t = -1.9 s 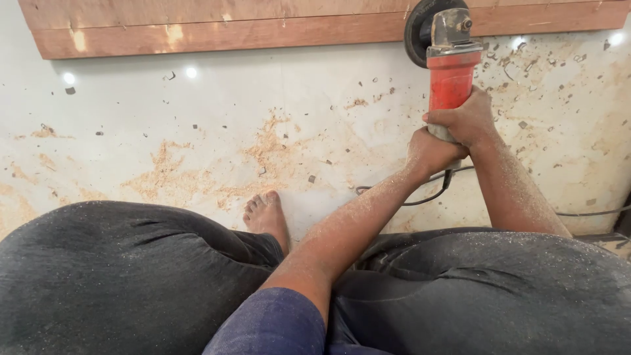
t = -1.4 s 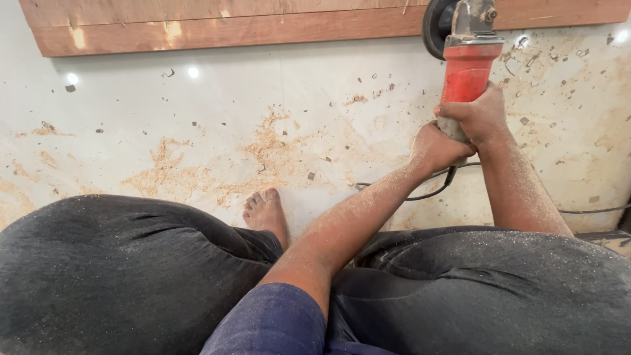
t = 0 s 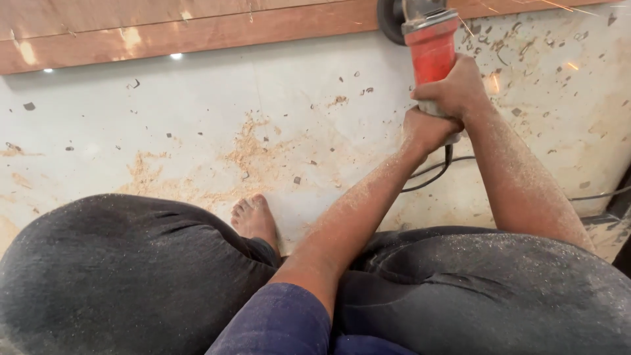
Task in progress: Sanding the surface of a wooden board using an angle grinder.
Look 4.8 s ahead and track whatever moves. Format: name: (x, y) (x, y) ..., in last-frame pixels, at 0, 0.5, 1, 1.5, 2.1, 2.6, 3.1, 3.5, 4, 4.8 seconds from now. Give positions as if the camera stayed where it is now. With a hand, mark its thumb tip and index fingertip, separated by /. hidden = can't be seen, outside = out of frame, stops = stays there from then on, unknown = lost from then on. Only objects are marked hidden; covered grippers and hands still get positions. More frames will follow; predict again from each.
red angle grinder: (433, 54) (439, 56) (433, 54) (434, 71) (491, 53) (394, 51) (290, 26) (305, 30) (350, 38) (454, 44)
left hand: (464, 125)/(447, 123) (463, 131)/(446, 125) (466, 125)/(448, 117) (464, 138)/(452, 126) (484, 138)/(470, 135) (430, 116)/(416, 115) (350, 90)/(348, 92) (358, 90)/(354, 90) (395, 100)/(388, 102) (468, 115)/(457, 112)
right hand: (416, 96)/(432, 75) (419, 94)/(433, 79) (415, 92)/(429, 73) (418, 102)/(432, 84) (458, 86)/(472, 72) (380, 90)/(396, 70) (284, 67)/(308, 37) (295, 71)/(315, 54) (339, 79)/(357, 60) (431, 75)/(451, 57)

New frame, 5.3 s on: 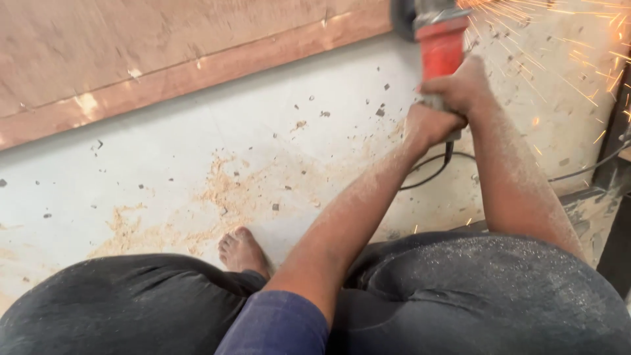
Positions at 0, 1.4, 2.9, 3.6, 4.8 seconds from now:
red angle grinder: (442, 51) (477, 44) (513, 44) (515, 51) (549, 45)
left hand: (468, 117)/(461, 114) (482, 116)/(467, 116) outside outside outside
right hand: (423, 88)/(439, 69) (450, 70)/(461, 61) (486, 70)/(497, 61) (490, 80)/(499, 72) (518, 65)/(517, 67)

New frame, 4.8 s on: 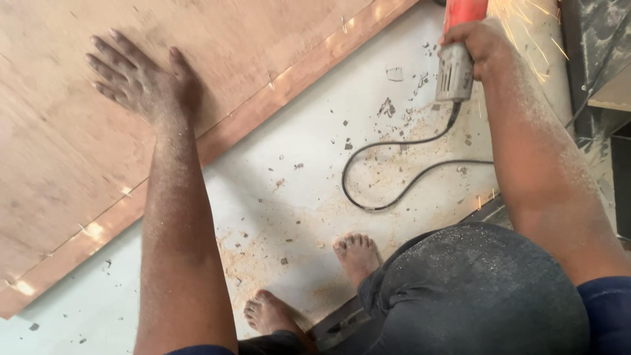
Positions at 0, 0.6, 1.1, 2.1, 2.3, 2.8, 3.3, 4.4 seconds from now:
red angle grinder: (465, 12) (469, 27) (465, 20) (468, 26) (450, 22) (414, 49) (339, 102) (449, 132)
left hand: (174, 53)/(109, 34) (176, 54)/(108, 32) (178, 54)/(112, 30) (177, 50)/(110, 26) (181, 50)/(115, 24) (182, 45)/(118, 21) (85, 145)/(62, 157) (417, 217)/(399, 179)
right hand: (444, 41)/(444, 42) (450, 59)/(452, 57) (443, 49)/(447, 45) (448, 56)/(451, 52) (430, 52)/(434, 50) (398, 82)/(406, 64) (343, 136)/(347, 116) (428, 165)/(425, 138)

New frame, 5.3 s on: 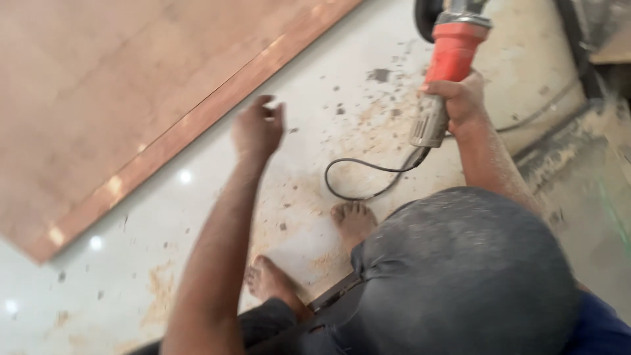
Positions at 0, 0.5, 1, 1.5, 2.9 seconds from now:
red angle grinder: (453, 59) (547, 72) (483, 87) (485, 98) (456, 116)
left hand: (278, 105)/(270, 97) (65, 199)/(50, 187) (36, 258)/(12, 247) (25, 260)/outside (57, 217)/(29, 211)
right hand: (428, 84)/(434, 67) (507, 130)/(487, 93) (464, 124)/(496, 100) (474, 131)/(499, 101) (462, 134)/(502, 112)

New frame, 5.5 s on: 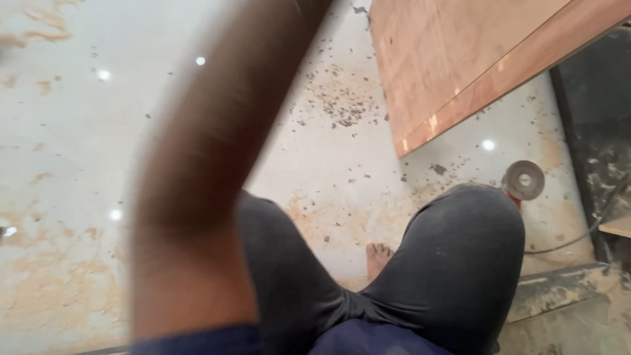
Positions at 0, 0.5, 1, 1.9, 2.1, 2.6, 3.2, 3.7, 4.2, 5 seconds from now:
red angle grinder: (517, 195) (517, 195) (517, 195) (517, 195) (517, 195) (517, 195) (565, 199) (570, 211) (399, 145) (249, 200)
plywood board: (463, 44) (335, 57) (261, 163) (289, 116) (293, 109) (326, 126) stops
left hand: (483, 101)/(471, 34) (102, 103)/outside unknown

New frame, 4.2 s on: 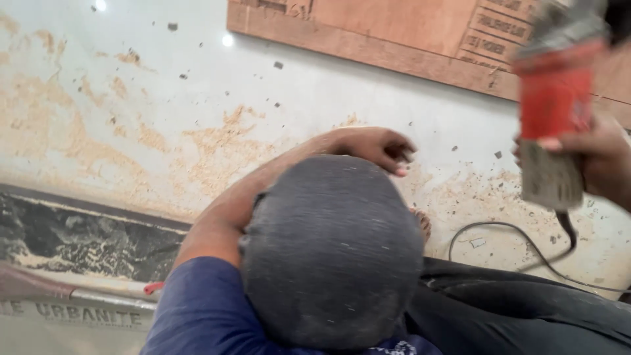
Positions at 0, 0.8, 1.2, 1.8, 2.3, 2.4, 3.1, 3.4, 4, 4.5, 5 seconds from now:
red angle grinder: (556, 97) (336, 73) (349, 71) (309, 72) (293, 64) (307, 65) (282, 53) (318, 67) (319, 64) (292, 61) (289, 49)
left hand: (404, 175)/(411, 155) (333, 171)/(316, 124) (341, 158)/(362, 156) (350, 136)/(345, 126) (344, 129)/(340, 120) (353, 132)/(350, 123) (340, 112)/(343, 107) (366, 127)/(366, 123) (367, 130)/(364, 125) (344, 118)/(345, 113) (341, 110)/(343, 105)
right hand: (540, 148)/(525, 131) (318, 104)/(325, 93) (335, 102)/(334, 92) (307, 102)/(315, 84) (292, 70)/(303, 80) (303, 69)/(312, 79) (284, 57)/(297, 66) (312, 70)/(323, 78) (322, 75)/(328, 77) (294, 68)/(305, 75) (288, 55)/(301, 64)

